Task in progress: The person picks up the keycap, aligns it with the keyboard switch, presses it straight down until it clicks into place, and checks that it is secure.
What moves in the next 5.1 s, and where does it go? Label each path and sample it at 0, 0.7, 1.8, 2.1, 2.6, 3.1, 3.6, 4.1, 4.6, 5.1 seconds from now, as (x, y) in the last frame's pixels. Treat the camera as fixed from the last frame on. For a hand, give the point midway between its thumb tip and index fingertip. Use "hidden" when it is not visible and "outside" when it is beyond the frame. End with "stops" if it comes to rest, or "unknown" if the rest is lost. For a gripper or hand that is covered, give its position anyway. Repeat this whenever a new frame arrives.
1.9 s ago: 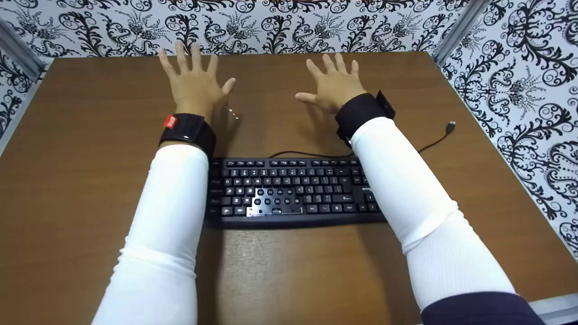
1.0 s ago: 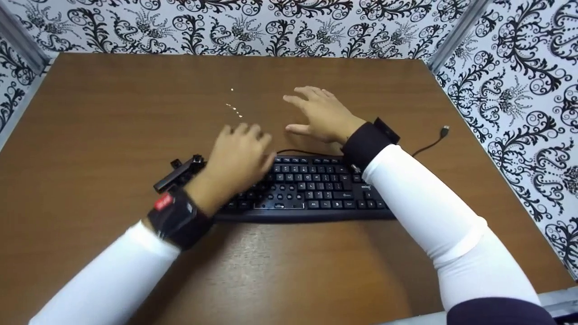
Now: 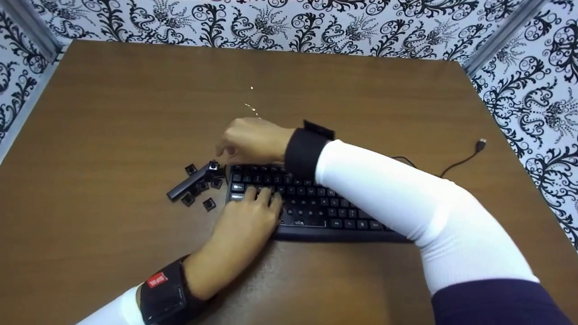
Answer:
small black keycap: (214, 166) (213, 165) (247, 147) (271, 154) (307, 182) (331, 191) (333, 191) (339, 194) (334, 191) (328, 193)
left hand: (274, 205) (274, 206) (280, 214) stops
right hand: (225, 164) (211, 169) (245, 154) (269, 159) (306, 186) (327, 196) (332, 197) (338, 200) (336, 192) (331, 198)

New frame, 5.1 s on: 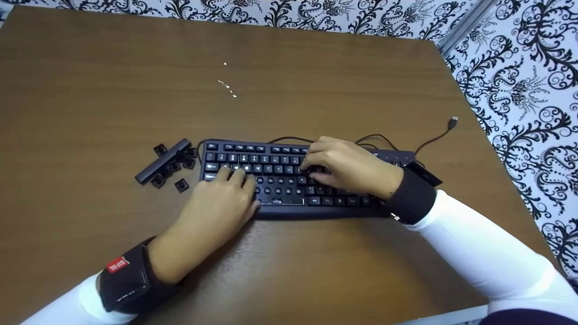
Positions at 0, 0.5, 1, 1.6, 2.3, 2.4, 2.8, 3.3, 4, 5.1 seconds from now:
small black keycap: (305, 171) (296, 176) (290, 180) (291, 179) (290, 180) (289, 180) (289, 180) (290, 180) (291, 178) (298, 177)
left hand: (257, 193) (257, 193) (257, 193) (257, 194) (257, 194) (257, 194) (258, 194) (257, 194) (257, 193) (189, 143)
right hand: (308, 176) (297, 180) (289, 183) stops

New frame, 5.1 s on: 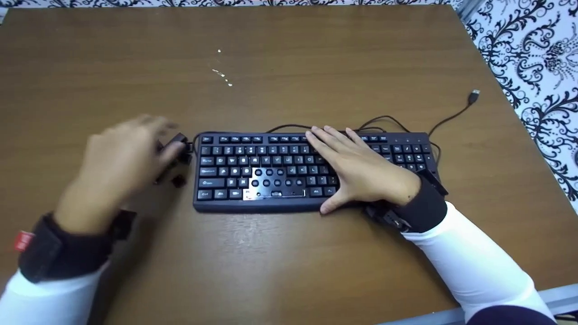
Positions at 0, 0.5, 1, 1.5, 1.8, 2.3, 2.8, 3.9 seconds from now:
small black keycap: (154, 148) (154, 148) (156, 145) (152, 141) (184, 132) (217, 150) (222, 158) (218, 154)
left hand: (181, 140) (153, 136) (161, 145) (159, 144) (189, 137) (228, 154) (225, 163) (219, 159)

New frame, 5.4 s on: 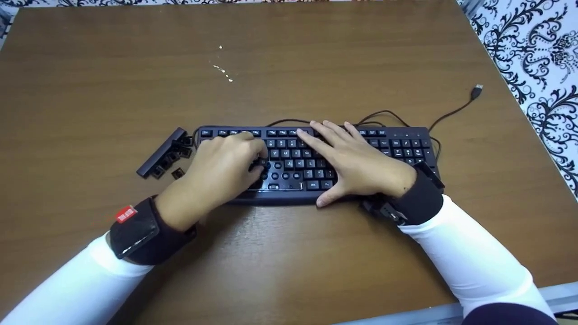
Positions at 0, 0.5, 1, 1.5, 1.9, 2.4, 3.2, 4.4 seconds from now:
left hand: (262, 163) (267, 164) (271, 165) (267, 169) (264, 166) (258, 163) (189, 148) (181, 174)

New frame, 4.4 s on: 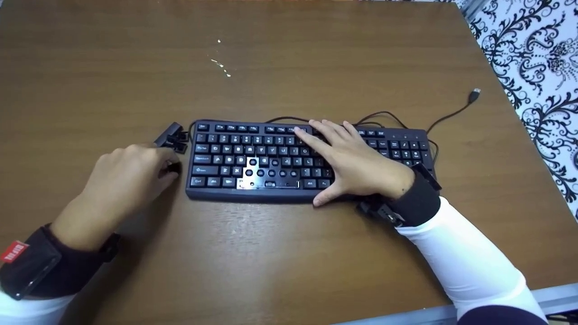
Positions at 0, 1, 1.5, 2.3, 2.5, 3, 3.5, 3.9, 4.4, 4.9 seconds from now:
small black keycap: (173, 168) (181, 149) (202, 151) (204, 154) (205, 154) (211, 151) (218, 148) (240, 153) (273, 169) (274, 170)
left hand: (177, 169) (190, 144) (208, 153) (215, 158) (215, 159) (214, 156) (224, 150) (246, 157) (273, 172) (274, 176)

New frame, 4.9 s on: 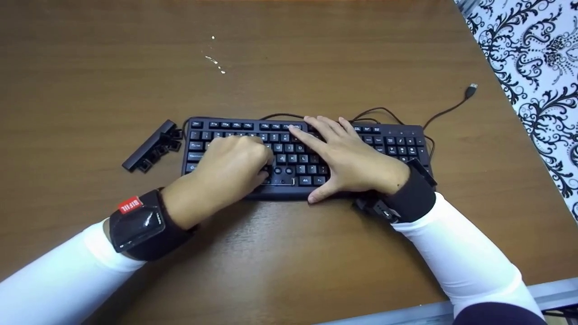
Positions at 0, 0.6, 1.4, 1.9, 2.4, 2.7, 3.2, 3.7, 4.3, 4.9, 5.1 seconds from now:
small black keycap: (174, 145) (174, 145) (174, 145) (174, 145) (174, 145) (173, 143) (173, 142) (176, 132) (187, 130) (194, 136) (194, 136)
left hand: (268, 173) (268, 172) (266, 168) (211, 140) (172, 132) (174, 143) (176, 148) (180, 135) (200, 129) (208, 137) (208, 138)

